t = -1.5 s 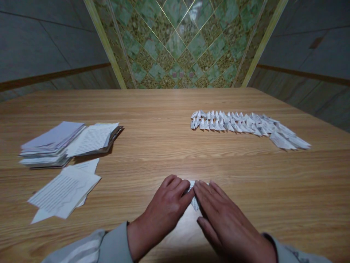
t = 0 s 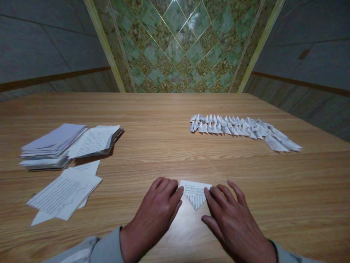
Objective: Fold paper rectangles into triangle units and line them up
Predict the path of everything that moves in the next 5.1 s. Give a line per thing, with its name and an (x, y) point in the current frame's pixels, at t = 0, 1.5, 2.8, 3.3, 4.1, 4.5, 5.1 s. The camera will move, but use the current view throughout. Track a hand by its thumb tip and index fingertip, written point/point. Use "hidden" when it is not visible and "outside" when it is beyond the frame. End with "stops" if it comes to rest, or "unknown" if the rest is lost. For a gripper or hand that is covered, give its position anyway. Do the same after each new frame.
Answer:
folded printed paper piece: (195, 193) (197, 196) (192, 184) (192, 184) (194, 183) (192, 183) (189, 179)
left hand: (179, 200)/(183, 195) (191, 195)/(192, 194) (184, 187)/(180, 190) (183, 187)/(179, 188) (192, 197)/(197, 190) (174, 199)/(183, 193) (184, 184)/(181, 189)
right hand: (201, 213)/(202, 195) (201, 192)/(199, 192) (200, 186)/(204, 190) (200, 184)/(205, 187) (200, 198)/(197, 195) (206, 197)/(202, 194) (191, 188)/(196, 186)

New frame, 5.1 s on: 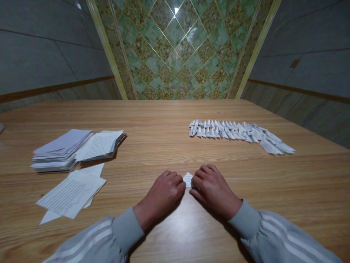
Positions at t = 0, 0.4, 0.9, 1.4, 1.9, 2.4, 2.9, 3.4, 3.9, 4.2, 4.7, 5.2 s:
folded printed paper piece: (188, 180) (190, 180) (190, 183) (194, 167) (188, 181) (192, 189) (190, 184) (186, 183) (185, 189) (186, 192) (185, 194) (188, 196)
left hand: (184, 185)/(181, 190) (191, 186)/(190, 181) (183, 176)/(185, 182) (176, 167)/(177, 167) (194, 185)/(189, 189) (195, 194)/(191, 194) (190, 190)/(191, 175) (188, 187)/(189, 170) (187, 189)/(190, 179) (188, 189)/(185, 182) (181, 189)/(184, 192) (186, 191)/(190, 188)
right hand: (191, 189)/(195, 187) (191, 180)/(194, 184) (197, 181)/(200, 185) (201, 173)/(203, 178) (190, 194)/(192, 193) (192, 184)/(194, 185) (195, 186)/(191, 177) (190, 189)/(184, 178) (193, 191)/(182, 176) (194, 191)/(185, 190) (199, 190)/(192, 182) (193, 181)/(194, 188)

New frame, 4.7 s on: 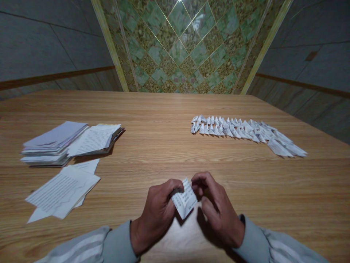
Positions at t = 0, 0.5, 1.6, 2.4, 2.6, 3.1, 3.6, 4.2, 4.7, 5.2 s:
folded printed paper piece: (184, 199) (188, 202) (195, 196) (192, 183) (195, 179) (194, 184) (193, 192) (191, 191) (194, 193) (197, 193)
left hand: (180, 192)/(183, 196) (185, 195)/(190, 192) (193, 189)/(192, 189) (187, 183)/(178, 181) (192, 190)/(180, 182) (189, 187)/(182, 178) (189, 184)/(183, 176) (187, 187)/(187, 179) (190, 188)/(187, 181) (194, 191)/(195, 191)
right hand: (200, 195)/(193, 186) (193, 185)/(195, 193) (195, 179)/(198, 188) (188, 188)/(192, 176) (191, 185)/(194, 175) (192, 186)/(195, 187) (201, 182)/(195, 188) (192, 186)/(193, 190) (192, 186)/(192, 182) (194, 183)/(193, 175)

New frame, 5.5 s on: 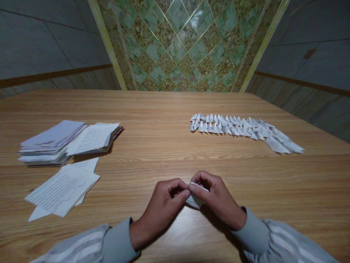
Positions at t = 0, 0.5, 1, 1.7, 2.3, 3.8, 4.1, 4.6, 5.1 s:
folded printed paper piece: (196, 196) (196, 194) (193, 193) (192, 185) (192, 182) (193, 192) stops
left hand: (193, 191)/(193, 199) (195, 189)/(193, 201) (195, 190)/(193, 198) (185, 186)/(191, 189) (188, 189)/(190, 187) (185, 197)/(190, 195) (187, 193)/(194, 185) (188, 196)/(192, 191) (188, 192)/(187, 192)
right hand: (189, 185)/(193, 191) (196, 176)/(197, 184) (194, 180)/(196, 187) (197, 183)/(196, 187) (197, 185)/(195, 186) (196, 197)/(200, 200) (197, 196)/(199, 197) (200, 191)/(197, 192) (200, 189)/(200, 192)

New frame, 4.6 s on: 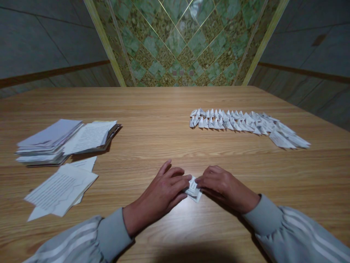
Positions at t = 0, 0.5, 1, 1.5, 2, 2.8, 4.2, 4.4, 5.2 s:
folded printed paper piece: (193, 189) (192, 189) (193, 188) (193, 188) (193, 187) (193, 186) (192, 184) stops
left hand: (188, 194)/(192, 188) (188, 190)/(187, 190) (186, 189)/(184, 190) (186, 187)/(184, 188) (185, 186)/(183, 188) (185, 185)/(183, 189) (186, 182)/(183, 185) (185, 180)/(182, 184) (184, 180)/(187, 179)
right hand: (200, 189)/(197, 189) (200, 186)/(200, 189) (200, 186)/(202, 188) (198, 183)/(202, 186) (196, 181)/(201, 184) (196, 180)/(200, 182) (196, 177)/(200, 180) (195, 177)/(199, 179) (197, 169)/(201, 176)

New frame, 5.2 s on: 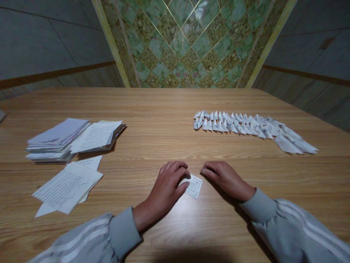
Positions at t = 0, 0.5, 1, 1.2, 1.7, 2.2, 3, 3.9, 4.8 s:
folded printed paper piece: (192, 186) (191, 185) (189, 182) (189, 177) (190, 182) (188, 182) (190, 185) (195, 181) (194, 179)
left hand: (187, 182)/(191, 181) (188, 183)/(191, 170) (189, 183)/(189, 174) (188, 183)/(185, 161) (186, 179)/(190, 167) (185, 177)/(189, 167) (187, 178)/(191, 167) (192, 179)/(191, 186) (190, 179)/(191, 181)
right hand: (201, 171)/(205, 179) (196, 183)/(199, 181) (195, 181)/(199, 181) (195, 180)/(198, 180) (194, 178)/(199, 182) (194, 180)/(194, 179) (192, 182)/(198, 190) (196, 177)/(204, 186) (197, 177)/(203, 183)

